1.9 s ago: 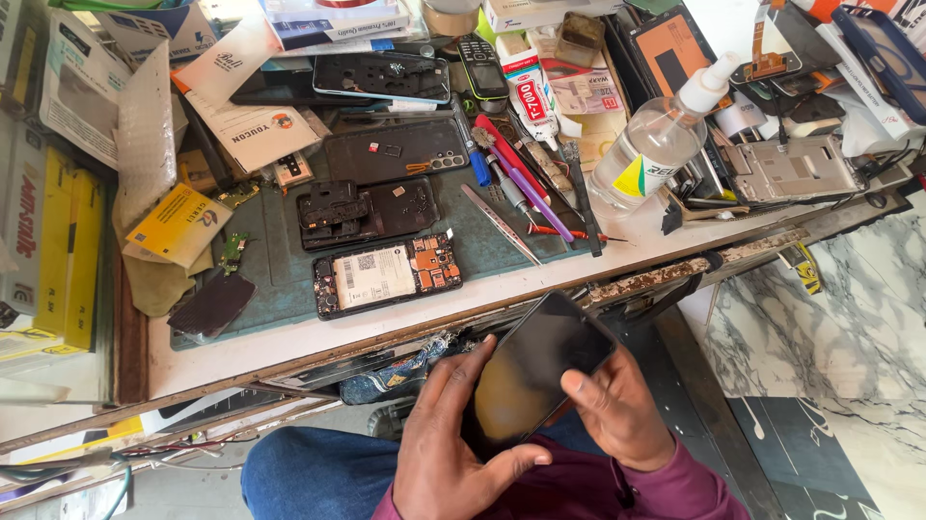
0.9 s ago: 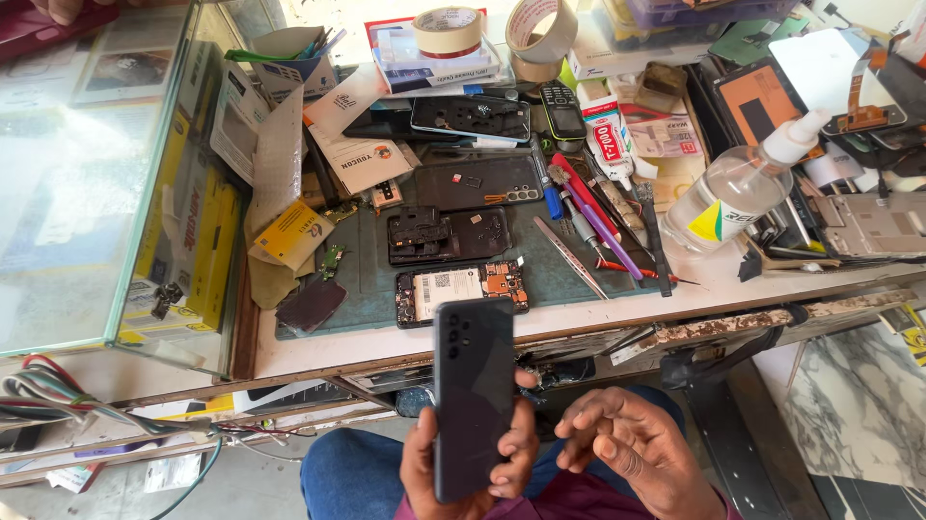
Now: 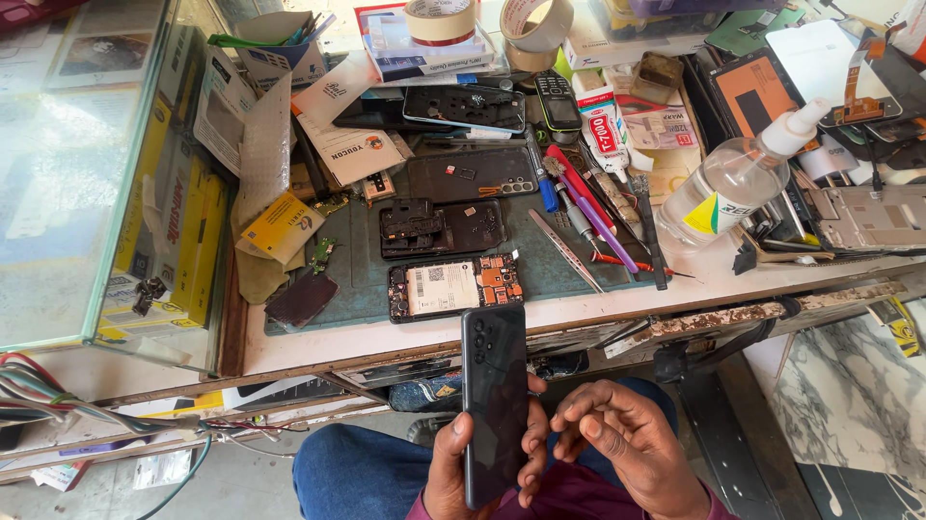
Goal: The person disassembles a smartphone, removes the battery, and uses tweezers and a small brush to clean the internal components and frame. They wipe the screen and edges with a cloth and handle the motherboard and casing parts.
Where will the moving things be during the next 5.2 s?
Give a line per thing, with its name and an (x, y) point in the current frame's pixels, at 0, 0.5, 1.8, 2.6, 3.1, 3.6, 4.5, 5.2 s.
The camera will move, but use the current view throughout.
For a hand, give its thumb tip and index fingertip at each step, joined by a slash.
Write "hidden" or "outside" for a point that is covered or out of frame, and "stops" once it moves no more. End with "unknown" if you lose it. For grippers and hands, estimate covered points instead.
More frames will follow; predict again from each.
dark grey smartphone: (495, 404) (509, 413) (527, 423) (536, 424) (546, 405) (570, 417) (561, 396) (452, 380)
left hand: (459, 410)/(535, 381) (509, 456)/(538, 395) (546, 460)/(541, 407) (566, 466)/(542, 383) (542, 444)/(528, 378) (559, 500)/(565, 395) (564, 484)/(504, 357) (471, 438)/(415, 338)
right hand: (592, 421)/(572, 418) (593, 421)/(573, 418) (594, 423)/(576, 421) (592, 426)/(575, 422) (574, 407)/(568, 368) (589, 399)/(574, 351) (581, 435)/(588, 358) (611, 412)/(580, 392)

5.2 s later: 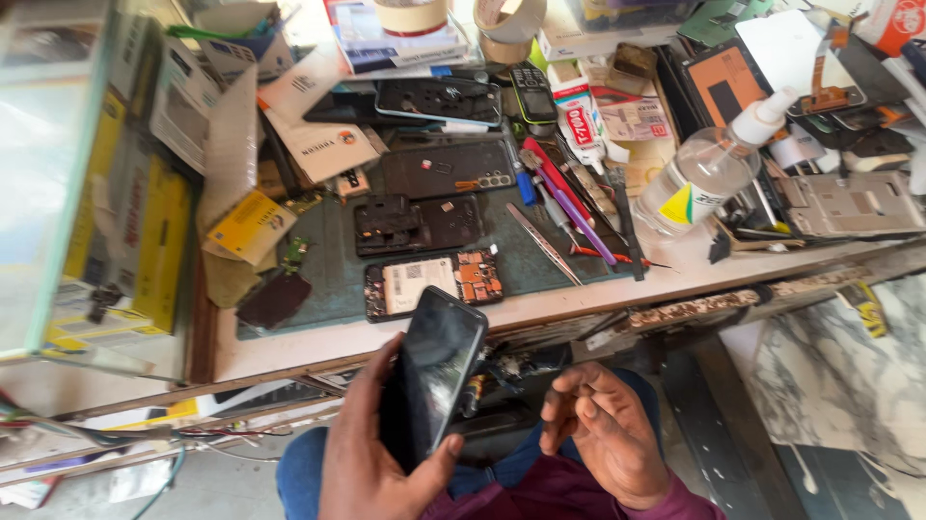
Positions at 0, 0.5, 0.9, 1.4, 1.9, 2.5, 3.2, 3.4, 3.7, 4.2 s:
dark grey smartphone: (431, 378) (47, 161) outside outside outside outside outside outside outside hidden
opened phone with exposed board and cracked screen: (433, 282) (433, 282) (433, 282) (433, 282) (433, 282) (433, 282) (457, 330) (455, 386) (448, 412) (462, 438)
left hand: (454, 435)/(395, 337) (122, 227)/(22, 159) (61, 137)/(54, 166) (39, 154)/outside (28, 137)/outside (439, 329)/(411, 250) (486, 393)/(462, 279) (483, 447)/(459, 335) (451, 455)/(450, 374) (496, 489)/(452, 386)
right hand: (593, 403)/(563, 384) (580, 392)/(559, 391) (556, 363)/(532, 339) (542, 297)/(543, 266) (494, 307)/(498, 213) (493, 317)/(478, 220) (507, 372)/(504, 264) (505, 418)/(496, 328) (485, 419)/(482, 360) (521, 409)/(494, 370)

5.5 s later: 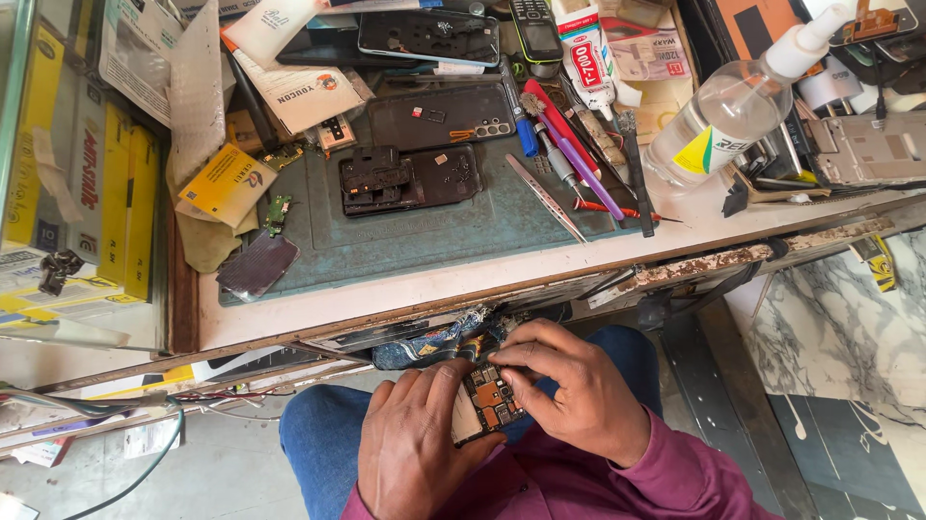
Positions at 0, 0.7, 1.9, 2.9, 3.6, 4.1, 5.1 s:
right hand: (506, 377)/(496, 355) (502, 380)/(500, 362) (508, 377)/(507, 359) (524, 410)/(528, 385) (517, 405)/(517, 372) (516, 397)/(518, 360) (520, 380)/(505, 343)

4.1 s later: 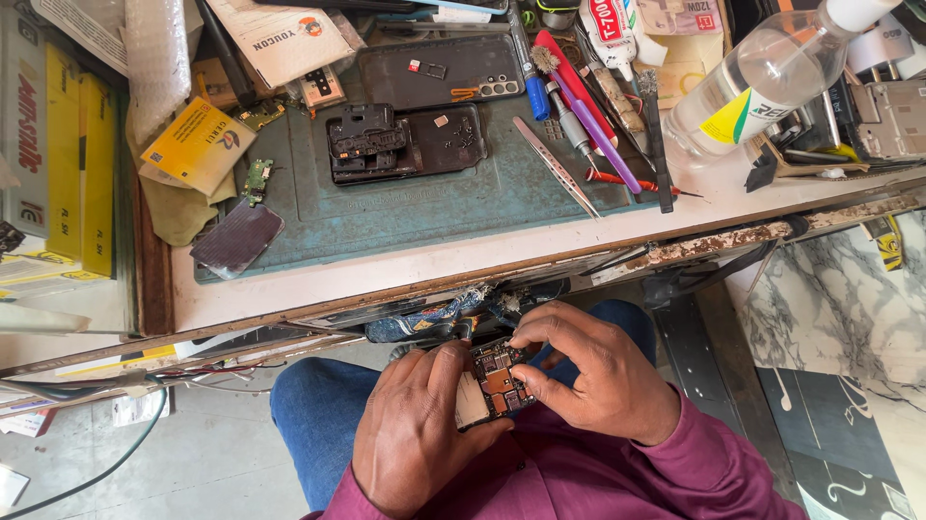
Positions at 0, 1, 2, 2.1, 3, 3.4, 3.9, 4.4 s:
opened phone with exposed board and cracked screen: (482, 386) (485, 378) (471, 367) (463, 369) (441, 421) (450, 424) (456, 425) (469, 435)
metal tweezers: (556, 166) (556, 166) (556, 166) (556, 166) (558, 155) (565, 310) (550, 318) (544, 329)
left hand: (503, 427)/(467, 356) (510, 423)/(474, 334) (473, 400)/(471, 331) (458, 401)/(472, 339) (392, 392)/(474, 355) (390, 400)/(486, 362) (406, 415)/(487, 369) (422, 446)/(505, 402)
right hand: (516, 375)/(518, 339) (518, 357)/(504, 319) (521, 373)/(499, 322) (513, 374)/(493, 328) (566, 199)/(569, 136) (540, 329)/(545, 309) (531, 332)/(528, 325) (531, 345)/(527, 340)

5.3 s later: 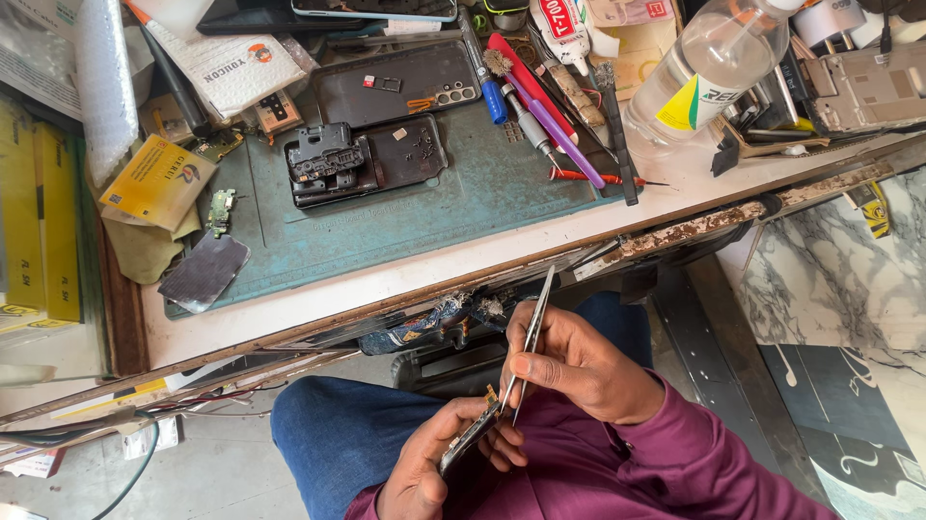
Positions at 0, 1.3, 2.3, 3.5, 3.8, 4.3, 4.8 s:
left hand: (425, 477)/(502, 407) (408, 433)/(485, 375) (404, 426)/(482, 373) (404, 412)/(491, 378) (402, 416)/(490, 377) (406, 413)/(496, 389) (406, 415)/(492, 377)
right hand: (522, 360)/(518, 351) (533, 344)/(532, 331) (520, 348)/(507, 354) (529, 350)/(525, 352) (532, 346)/(530, 352) (529, 356)/(522, 359) (531, 348)/(528, 354)

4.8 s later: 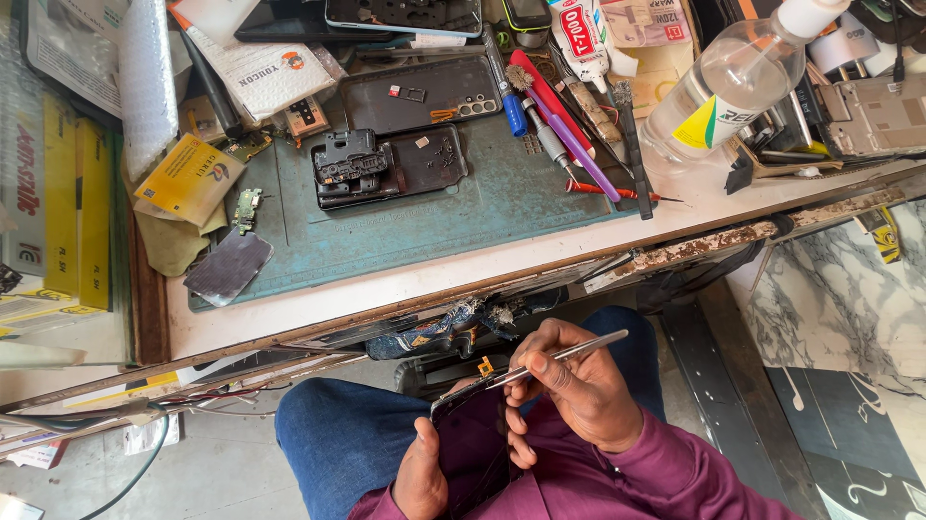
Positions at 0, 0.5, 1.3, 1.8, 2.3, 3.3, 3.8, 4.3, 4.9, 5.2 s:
opened phone with exposed board and cracked screen: (472, 445) (472, 445) (488, 438) (495, 438) (489, 442) (457, 424) (447, 433) (367, 444) (390, 453) (428, 440)
metal tweezers: (556, 358) (551, 356) (566, 360) (565, 380) (567, 383) (555, 380) (506, 414) (290, 289) (68, 146) (508, 274)
left hand: (413, 419)/(499, 385) (418, 421)/(506, 389) (446, 439)/(522, 406) (465, 470)/(522, 408) (447, 455)/(523, 406) (393, 380)/(479, 355) (377, 390)/(460, 355) (271, 448)/(361, 363) (304, 440)/(390, 367) (354, 416)/(441, 363)
right hand: (539, 358)/(536, 364) (538, 360)/(527, 369) (555, 365)/(538, 373) (551, 386)/(542, 390) (550, 396)/(543, 392) (539, 392)/(541, 408) (479, 431)/(490, 409) (231, 326)/(280, 298) (24, 174)/(31, 179) (498, 247)/(468, 299)

